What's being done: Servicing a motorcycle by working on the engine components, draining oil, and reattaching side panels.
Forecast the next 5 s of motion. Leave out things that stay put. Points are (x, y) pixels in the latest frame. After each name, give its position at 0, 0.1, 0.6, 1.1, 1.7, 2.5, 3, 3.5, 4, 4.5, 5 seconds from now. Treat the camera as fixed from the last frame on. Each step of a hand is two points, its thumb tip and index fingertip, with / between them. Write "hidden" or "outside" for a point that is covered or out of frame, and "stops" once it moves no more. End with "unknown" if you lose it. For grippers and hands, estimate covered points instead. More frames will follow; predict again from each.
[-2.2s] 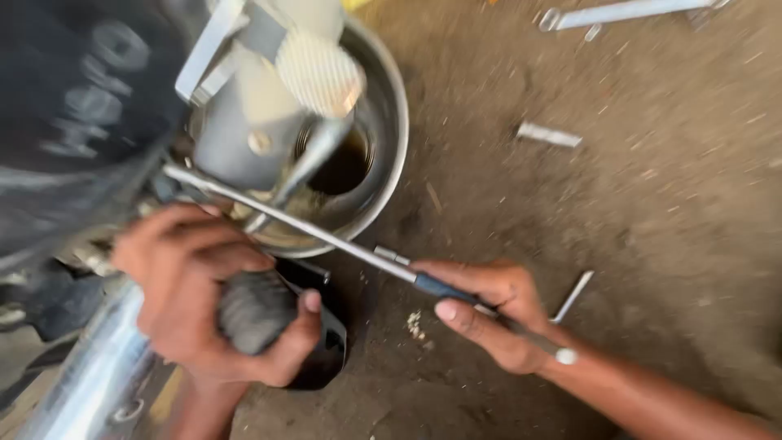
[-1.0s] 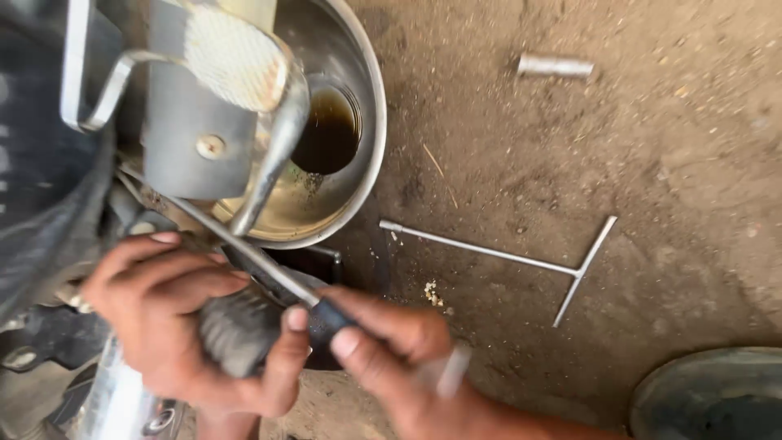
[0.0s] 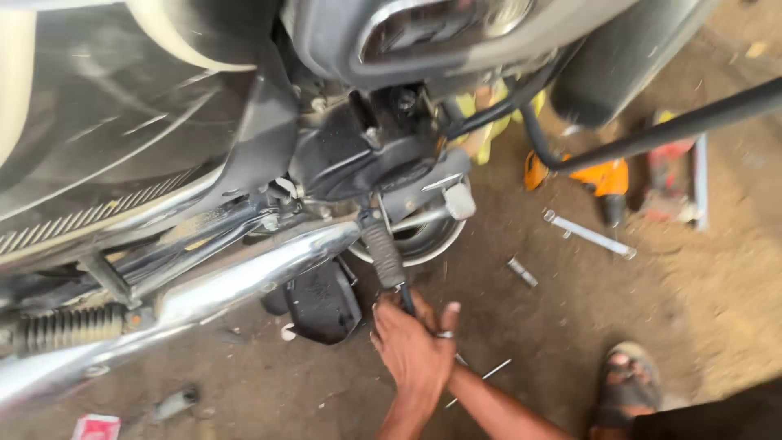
T-handle socket wrench with blue grip: (404, 293) (393, 286) (432, 246) (395, 274) (364, 281) (377, 268) (379, 270) (387, 270) (392, 270) (400, 274) (404, 280)
left hand: (449, 308)/(387, 295) (428, 302)/(382, 290) (421, 291)/(425, 270) (392, 299)/(424, 286) (257, 333)/(264, 338) (279, 350)/(272, 334) (304, 322)/(302, 300) (364, 261)/(363, 236) (370, 252)/(373, 233) (376, 242)/(386, 229) (391, 214)/(394, 219)
right hand: (395, 299)/(388, 300) (396, 297)/(387, 303) (452, 280)/(445, 273) (396, 299)/(392, 292) (354, 270)/(353, 272) (371, 272)/(368, 271) (372, 279)/(369, 277) (382, 278)/(379, 276) (389, 278)/(374, 280) (398, 285)/(380, 288) (399, 293)/(387, 295)

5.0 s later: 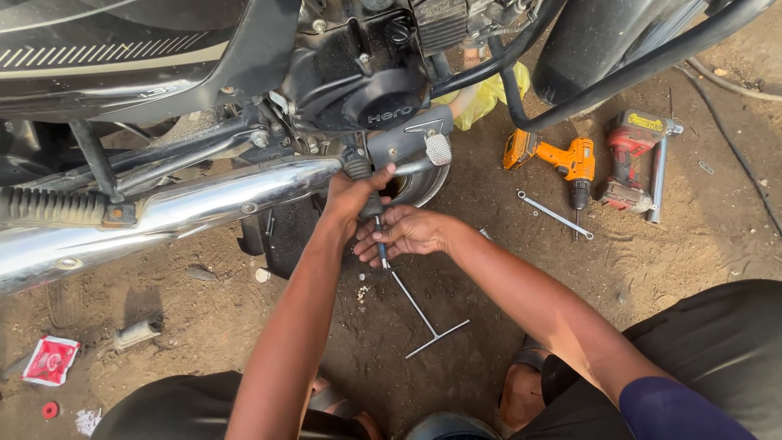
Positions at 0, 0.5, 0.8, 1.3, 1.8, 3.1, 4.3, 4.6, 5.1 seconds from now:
T-handle socket wrench with blue grip: (379, 225) (381, 219) (378, 216) (379, 217) (375, 225) (371, 225) (379, 221) (374, 225) (380, 248)
left hand: (373, 164)/(375, 172) (377, 186)/(368, 192) (380, 186)/(369, 192) (378, 191)/(371, 192) (380, 189)/(371, 192) (380, 186)/(369, 187) (378, 186)/(369, 186) (379, 186)/(368, 187) (373, 169)/(357, 176)
right hand: (373, 234)/(362, 237) (380, 235)/(370, 235) (370, 232)/(373, 243) (368, 229)/(362, 238) (374, 234)/(362, 233) (372, 238)/(361, 233) (371, 229)/(369, 229) (367, 243)/(370, 234) (379, 281)/(381, 274)

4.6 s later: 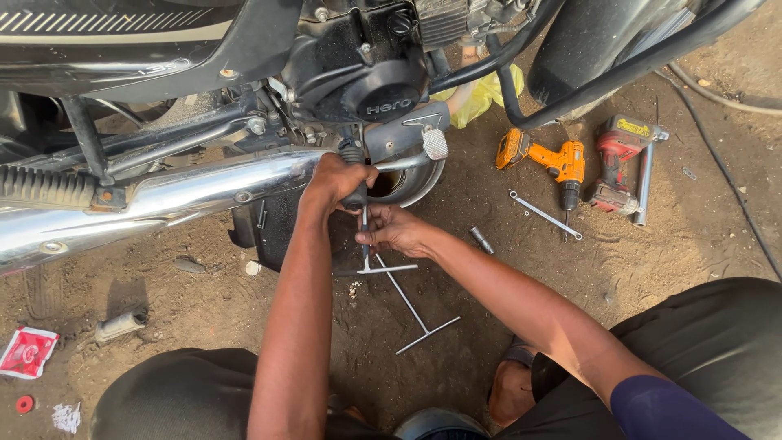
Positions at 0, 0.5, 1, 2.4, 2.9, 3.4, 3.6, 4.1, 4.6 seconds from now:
T-handle socket wrench with blue grip: (365, 220) (379, 246) (324, 288) (342, 283) (330, 293) (343, 299) (357, 332) (383, 293) (465, 376)
left hand: (371, 181)/(360, 182) (366, 164)/(350, 171) (323, 209)/(329, 236) (389, 221)/(392, 240) (373, 221)/(383, 244) (390, 217)/(398, 239) (388, 226)/(389, 246) (401, 255)/(391, 272) (442, 260)/(414, 263)
right hand: (358, 238)/(361, 229) (368, 277)/(371, 270) (380, 166)/(378, 139) unknown

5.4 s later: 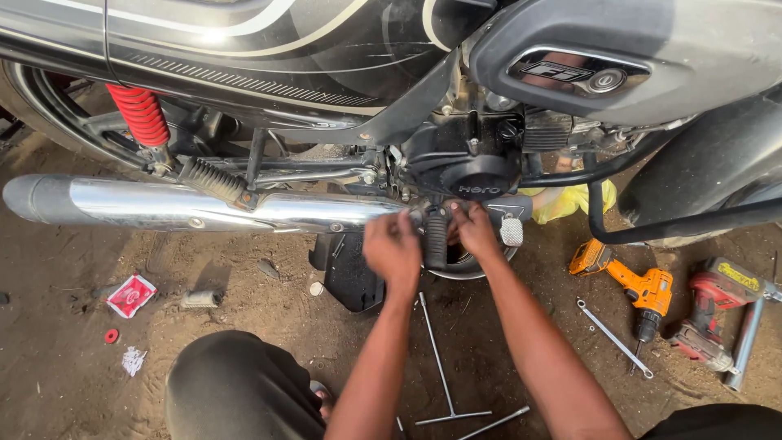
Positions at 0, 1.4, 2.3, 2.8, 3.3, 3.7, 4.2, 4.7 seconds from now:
T-handle socket wrench with blue grip: (484, 429) (457, 404) (366, 316) (383, 284) (416, 258) (442, 242) (406, 273) (347, 288)
left hand: (405, 213)/(402, 219) (444, 419)/(438, 408) (403, 289)/(400, 278) (394, 264)/(390, 244) (396, 266)/(392, 250) (402, 282)/(389, 243) (384, 309)/(388, 307) (366, 257)/(353, 255)
right hand: (455, 201)/(449, 207) (437, 273)/(450, 236) (405, 350)/(407, 334) (395, 326)/(396, 321) (404, 311)/(403, 308) (451, 303)/(443, 321) (395, 346)/(399, 306) (389, 292)/(385, 290)

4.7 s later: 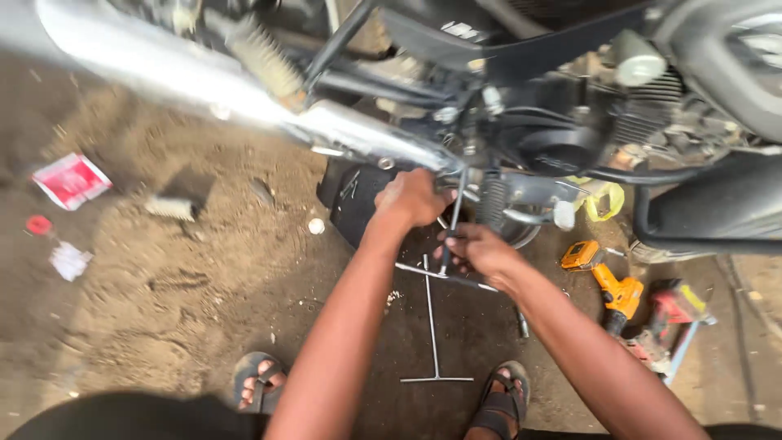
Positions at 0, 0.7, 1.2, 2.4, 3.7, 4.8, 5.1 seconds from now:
T-handle socket wrench with blue grip: (455, 220) (462, 206) (456, 234) (443, 241) (449, 251) (452, 247) (445, 255)
left hand: (458, 194)/(432, 190) (470, 213)/(439, 203) (458, 221)/(447, 228) (454, 206)/(458, 211) (453, 206)/(454, 211) (453, 198)/(457, 205) (457, 195)/(459, 204)
right hand: (448, 241)/(440, 238) (445, 240)/(440, 236) (469, 259)/(459, 260) (463, 264)/(440, 256) (467, 266)/(443, 245) (476, 263)/(444, 234) (448, 261)/(433, 236)

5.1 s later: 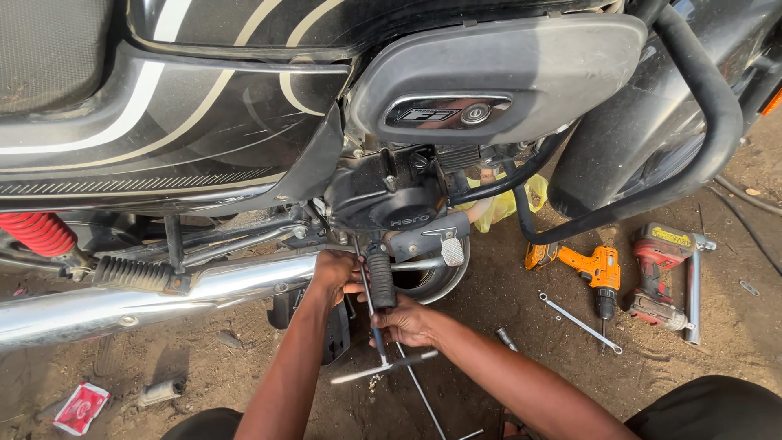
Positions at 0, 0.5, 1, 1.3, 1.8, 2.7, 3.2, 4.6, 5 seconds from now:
T-handle socket wrench with blue grip: (371, 310) (371, 308) (373, 310) (371, 316) (375, 315) (386, 304) (379, 332) (491, 344) (499, 313)
left hand: (359, 256)/(365, 261) (361, 255)/(365, 261) (354, 250)/(350, 252) (360, 250)/(337, 234) (366, 237)/(353, 226) (367, 235)/(342, 230) (367, 248)/(337, 242) (480, 270)/(482, 286) (492, 245)/(493, 260)
right hand: (370, 318)/(358, 298) (373, 318)/(363, 301) (374, 322)/(359, 304) (377, 328)/(358, 308) (383, 331)/(367, 312) (393, 320)/(386, 306) (374, 353)/(393, 297) (497, 383)/(481, 353) (502, 333)/(488, 318)

